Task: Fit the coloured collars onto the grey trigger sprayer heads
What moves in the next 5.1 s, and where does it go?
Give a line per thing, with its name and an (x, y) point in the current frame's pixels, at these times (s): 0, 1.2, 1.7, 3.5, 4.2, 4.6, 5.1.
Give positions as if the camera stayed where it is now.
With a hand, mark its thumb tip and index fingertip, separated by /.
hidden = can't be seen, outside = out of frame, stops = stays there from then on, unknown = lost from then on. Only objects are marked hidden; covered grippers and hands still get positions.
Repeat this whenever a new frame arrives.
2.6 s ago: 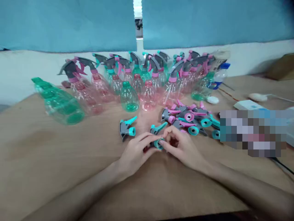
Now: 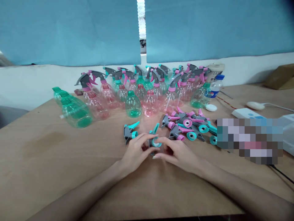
grey sprayer head with teal collar: (153, 139) (106, 138) (121, 138) stops
grey sprayer head with pink collar: (176, 133) (176, 133) (176, 133) (176, 133) (176, 133) (177, 134) (162, 143)
grey sprayer head with pink collar: (167, 122) (167, 122) (167, 122) (159, 125) (160, 122) stops
left hand: (157, 146)/(158, 138) (108, 144)/(110, 134) (123, 146)/(125, 138) (159, 131)/(167, 126) (166, 135)/(172, 132) (180, 145)/(183, 136) (165, 157)/(166, 152)
right hand: (155, 157)/(154, 145) (159, 145)/(159, 139) (160, 146)/(159, 143) (158, 154)/(158, 155) (156, 158)/(157, 160) (155, 166)/(154, 166) (161, 160)/(160, 162)

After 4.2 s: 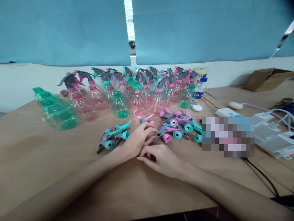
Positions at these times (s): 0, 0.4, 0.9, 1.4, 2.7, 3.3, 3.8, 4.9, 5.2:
grey sprayer head with pink collar: (163, 133) (164, 135) (149, 144) (140, 144) (138, 143) (138, 144) stops
grey sprayer head with pink collar: (146, 122) (146, 122) (146, 122) (145, 123) (151, 128) stops
small white washer: hidden hidden hidden hidden (140, 147) (141, 148) (142, 150) (149, 143) (151, 142)
left hand: (153, 136)/(159, 133) (166, 145)/(169, 137) (151, 158)/(153, 153) (138, 150)/(141, 144) (143, 151)/(144, 141) (143, 152)/(145, 141) (145, 153)/(147, 144) (148, 158)/(149, 151) (145, 154)/(147, 144)
right hand: (142, 159)/(143, 161) (140, 167)/(139, 167) (143, 161)/(143, 163) (153, 132)/(148, 129) (144, 151)/(143, 148) (142, 154)/(141, 148) (143, 156)/(142, 150) (142, 155)/(148, 158) (151, 139)/(153, 144)

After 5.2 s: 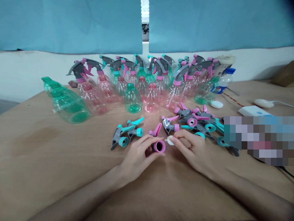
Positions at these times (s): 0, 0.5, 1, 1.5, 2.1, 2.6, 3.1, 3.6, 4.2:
small white washer: (170, 141) (167, 138) (168, 140) (165, 148) (161, 148) (159, 146) stops
left hand: (163, 153)/(164, 142) (159, 150)/(162, 140) (159, 150)/(162, 141) (162, 152)/(164, 141) (162, 153)/(166, 141) (161, 150)/(164, 139) (160, 151)/(164, 140) (159, 150)/(164, 142) (157, 148)/(164, 142)
right hand: (171, 138)/(173, 144) (170, 140)/(165, 137) (169, 140)/(170, 144) (164, 149)/(171, 154) (166, 146)/(172, 154) (167, 149)/(164, 147) (166, 152)/(163, 148) (165, 152)/(163, 148) (163, 151)/(162, 148)

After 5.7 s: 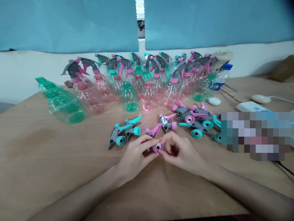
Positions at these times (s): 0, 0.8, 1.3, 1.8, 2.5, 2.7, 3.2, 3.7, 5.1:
grey sprayer head with teal collar: (117, 136) (117, 136) (117, 136) (117, 136) (117, 136) (117, 136) (117, 136) (116, 133) (116, 130)
grey sprayer head with pink collar: (155, 142) (156, 143) (153, 142) (152, 141) (136, 137) (131, 145) (128, 143) (121, 145) (121, 145)
grey sprayer head with pink collar: (166, 123) (166, 123) (166, 123) (166, 123) (166, 123) (166, 123) (166, 123) (166, 123) (161, 131)
left hand: (159, 152)/(162, 143) (163, 154)/(164, 142) (158, 150)/(161, 139) (158, 150)/(157, 136) (136, 135)/(137, 124) (127, 142)/(132, 137) (126, 143)/(125, 136) (123, 140)/(123, 136) (162, 140)/(166, 134)
right hand: (163, 151)/(163, 146) (161, 145)/(168, 146) (163, 150)/(162, 145) (163, 150)/(159, 146) (164, 151)/(162, 142) (162, 147)/(161, 142) (162, 142)/(162, 140) (161, 141)/(162, 141) (165, 147)/(165, 159)

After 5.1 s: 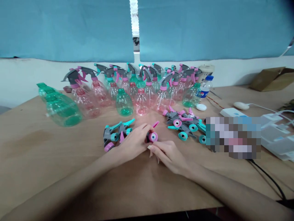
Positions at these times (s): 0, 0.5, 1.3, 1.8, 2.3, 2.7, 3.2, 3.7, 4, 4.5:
grey sprayer head with pink collar: (151, 134) (148, 143) (142, 138) (142, 139) (144, 143) (145, 144) (145, 143) (145, 142) (144, 140) (144, 139)
small white washer: (153, 137) (151, 147) (147, 141) (147, 142) (149, 147) (149, 148) (149, 149) (152, 150) (150, 147) (151, 143)
left hand: (152, 142)/(155, 136) (152, 154)/(152, 145) (148, 146)/(148, 139) (148, 146)/(148, 139) (150, 151)/(150, 144) (150, 151)/(150, 145) (146, 149)/(149, 146) (146, 148)/(149, 145) (145, 145)/(149, 141) (146, 146)/(149, 139)
right hand: (151, 146)/(152, 158) (154, 140)/(156, 150) (151, 145)/(146, 143) (150, 147)/(146, 144) (149, 152)/(150, 148) (148, 154)/(150, 148) (147, 157)/(148, 150) (145, 155)/(150, 155) (146, 152)/(148, 150) (150, 148)/(151, 148)

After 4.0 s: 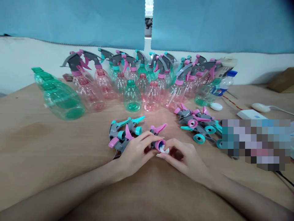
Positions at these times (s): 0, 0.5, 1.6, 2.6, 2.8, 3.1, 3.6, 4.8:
left hand: (158, 147)/(163, 142) (160, 148)/(163, 141) (163, 154)/(164, 142) (164, 155)/(164, 143) (164, 155)/(164, 143) (164, 155)/(164, 143) (161, 150)/(163, 141) (163, 151)/(164, 141)
right hand: (161, 156)/(162, 153) (165, 151)/(166, 151) (170, 150)/(163, 150) (169, 151)/(164, 140) (170, 151)/(165, 140) (170, 152)/(166, 135) (168, 152)/(166, 132) (167, 152)/(164, 147)

